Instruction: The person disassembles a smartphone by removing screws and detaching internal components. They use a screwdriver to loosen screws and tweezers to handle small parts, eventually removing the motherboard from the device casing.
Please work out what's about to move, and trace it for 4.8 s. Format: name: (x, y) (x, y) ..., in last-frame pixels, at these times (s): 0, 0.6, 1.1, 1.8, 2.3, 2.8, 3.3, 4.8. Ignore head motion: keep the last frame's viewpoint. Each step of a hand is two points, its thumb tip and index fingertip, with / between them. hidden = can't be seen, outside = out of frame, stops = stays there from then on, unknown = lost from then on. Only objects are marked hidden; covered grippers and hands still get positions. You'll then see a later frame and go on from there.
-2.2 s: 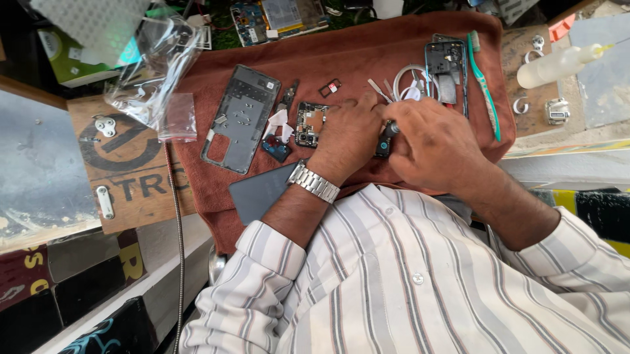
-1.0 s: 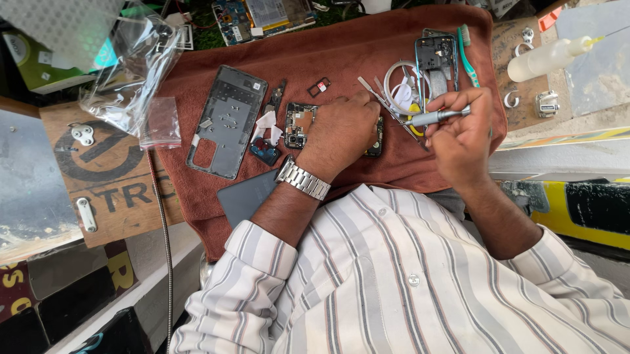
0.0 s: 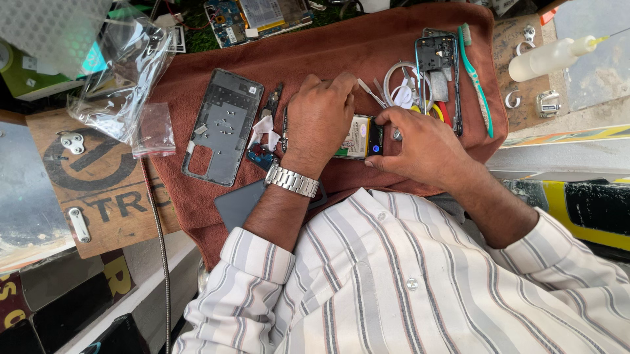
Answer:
silver precision screwdriver: (398, 136) (390, 140) (398, 139) (394, 97) (378, 108) (382, 111) (384, 111) (399, 75)
black speaker module with blue dot: (376, 138) (375, 141) (375, 138) (369, 85) (359, 90) (358, 92) (355, 96) (344, 122)
left hand: (349, 97)/(349, 91) (363, 124)/(367, 118) (368, 129)/(371, 118) (345, 78)/(346, 65) (344, 87)/(343, 86) (337, 88)/(338, 87) (335, 88)/(338, 83) (274, 87)/(264, 78)
right hand: (372, 164)/(382, 125) (369, 161)/(379, 128) (370, 163)/(380, 129) (371, 93)/(375, 83) (364, 99)/(367, 78) (359, 104)/(359, 73) (360, 112)/(360, 85) (391, 89)/(384, 56)

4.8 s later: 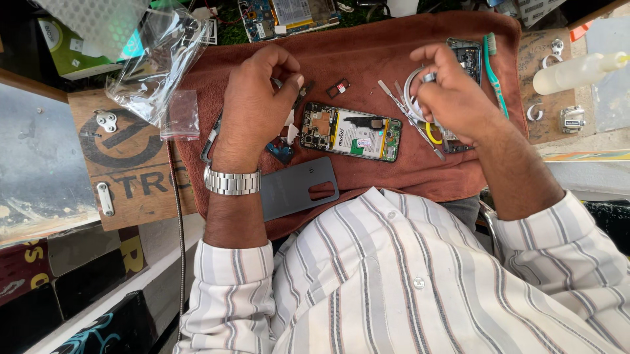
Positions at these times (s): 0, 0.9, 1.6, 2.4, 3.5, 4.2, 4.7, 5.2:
silver precision screwdriver: (428, 79) (421, 93) (443, 79) stops
black speaker module: (300, 95) (304, 97) (336, 50) (382, 65) (403, 79) (411, 86) (403, 79) (373, 76)
left hand: (304, 82)/(295, 73) (301, 106)/(305, 91) (337, 55)/(333, 22) (376, 86)/(377, 46) (390, 97)/(401, 69) (401, 98)/(412, 84) (393, 88)/(402, 81) (378, 81)/(379, 72)
right hand: (419, 92)/(414, 59) (438, 92)/(428, 86) (431, 154)/(432, 144) (433, 127)/(431, 120) (427, 138)/(430, 125) (463, 114)/(457, 101) (446, 118)/(446, 95) (487, 104)/(486, 98)

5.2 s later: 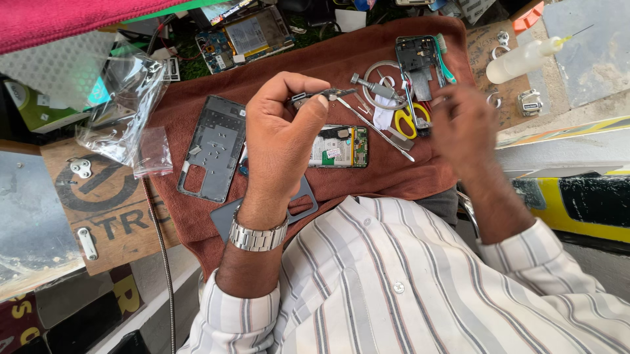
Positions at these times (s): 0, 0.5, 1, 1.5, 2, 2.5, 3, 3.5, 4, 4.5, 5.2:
black speaker module: (317, 96) (342, 93) (355, 117) (361, 106) (363, 104) (287, 65) (287, 88) (339, 100) (387, 100) (391, 102) (396, 103)
green toothbrush: (448, 75) (471, 75) (386, 138) (409, 142) (410, 137) (469, 84) (462, 91) stops
left hand: (322, 101)/(322, 92) (332, 97)/(322, 105) (354, 121)/(343, 124) (349, 111)/(340, 117) (350, 107)/(349, 111) (274, 76)/(268, 77) (280, 90)/(299, 62) (339, 104)/(342, 67) (371, 114)/(377, 95) (381, 119)/(390, 116) (387, 121)/(394, 117)
right hand: (441, 103)/(439, 96) (477, 98)/(468, 105) (405, 142)/(401, 137) (425, 146)/(420, 145) (417, 140)/(413, 140) (472, 102)/(477, 82) (416, 126)/(415, 119) (397, 148)/(389, 129) (422, 133)/(424, 117) (426, 130)/(424, 109) (423, 133)/(423, 111)

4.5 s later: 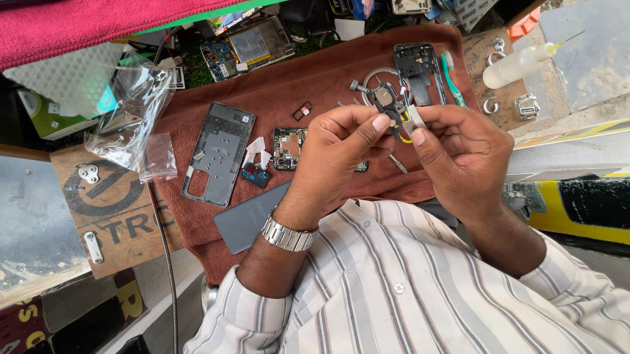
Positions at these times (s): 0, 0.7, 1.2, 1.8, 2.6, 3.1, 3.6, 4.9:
black speaker module: (387, 104) (392, 106) (353, 111) (352, 95) (355, 95) (364, 98) (400, 126) (400, 126)
red tweezers: hidden hidden hidden hidden hidden (454, 123) (474, 136) (470, 172)
small flat metal blade: (415, 118) (412, 120) (419, 117) (390, 136) hidden hidden hidden hidden
left hand: (377, 121)/(387, 118) (383, 123)/(391, 119) (362, 121)/(348, 90) (353, 102)/(353, 76) (355, 105)/(357, 85) (365, 110)/(365, 84) (406, 148)/(405, 103) (406, 147)/(403, 112)
right hand: (421, 132)/(420, 111) (419, 134)/(419, 113) (418, 130)/(420, 104) (400, 137)/(399, 131) (434, 133)/(437, 107) (471, 128)/(481, 106) (457, 122)/(437, 123) (443, 159)/(445, 144)

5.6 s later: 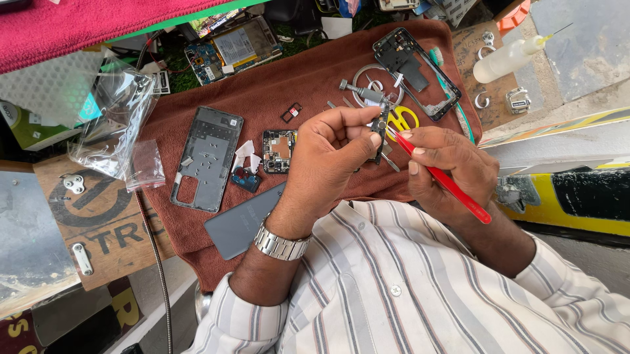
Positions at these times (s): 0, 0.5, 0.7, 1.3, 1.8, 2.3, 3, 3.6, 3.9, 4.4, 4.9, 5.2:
red tweezers: (440, 176) (449, 171) (450, 167) (436, 166) (446, 166) (434, 167) (438, 168) (441, 164) (441, 161) (431, 161) (414, 173) (416, 175)
left hand: (374, 137)/(379, 112) (380, 143)/(384, 119) (378, 146)/(383, 124) (366, 132)/(372, 111) (370, 144)/(380, 124) (367, 137)/(374, 114) (368, 134)/(375, 115) (369, 140)/(376, 123) (368, 138)/(374, 116) (371, 134)/(374, 111) (377, 134)/(373, 116) (383, 134)/(375, 121)
right hand: (413, 156)/(419, 152) (419, 154)/(425, 145) (418, 156)/(416, 150) (409, 157)/(417, 149) (413, 157)/(412, 147) (401, 147)/(409, 150) (408, 153)/(416, 151) (405, 149)/(405, 148) (401, 145)/(408, 145) (400, 142)/(406, 141) (390, 152)/(405, 147) (394, 156)/(413, 152)

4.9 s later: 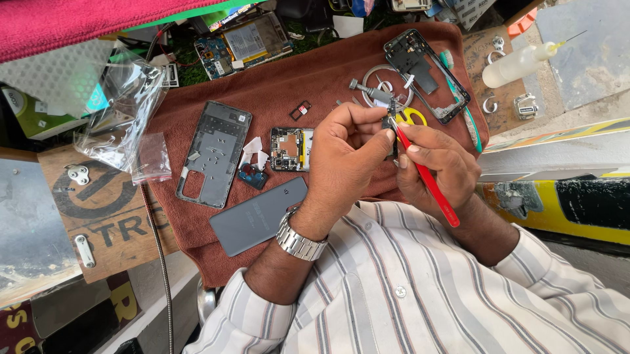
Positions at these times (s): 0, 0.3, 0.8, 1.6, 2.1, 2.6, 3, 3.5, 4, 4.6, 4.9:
black speaker module: (391, 123) (393, 123) (398, 120) (398, 122) (391, 121) (379, 118) (378, 114) (381, 114) (388, 111) (376, 105) (381, 108)
red tweezers: (425, 174) (427, 176) (431, 175) (430, 175) (425, 172) (431, 163) (432, 156) (428, 163) (420, 166) (451, 156) (451, 145)
left hand: (388, 134)/(384, 116) (394, 134)/(386, 121) (399, 135)/(391, 120) (398, 135)/(391, 120) (393, 134)/(387, 119) (379, 125)/(376, 110) (380, 126)/(373, 102) (377, 125)/(374, 104) (387, 124)/(383, 108) (375, 120)/(372, 95) (376, 121)/(380, 97)
right hand: (401, 153)/(417, 148) (405, 157)/(424, 153) (410, 160)/(430, 156) (409, 159)/(426, 156) (402, 155)/(419, 148) (406, 147)/(415, 140) (411, 146)/(421, 138) (405, 153)/(422, 143) (398, 156)/(417, 149) (439, 145)/(450, 132) (434, 137)/(437, 126)

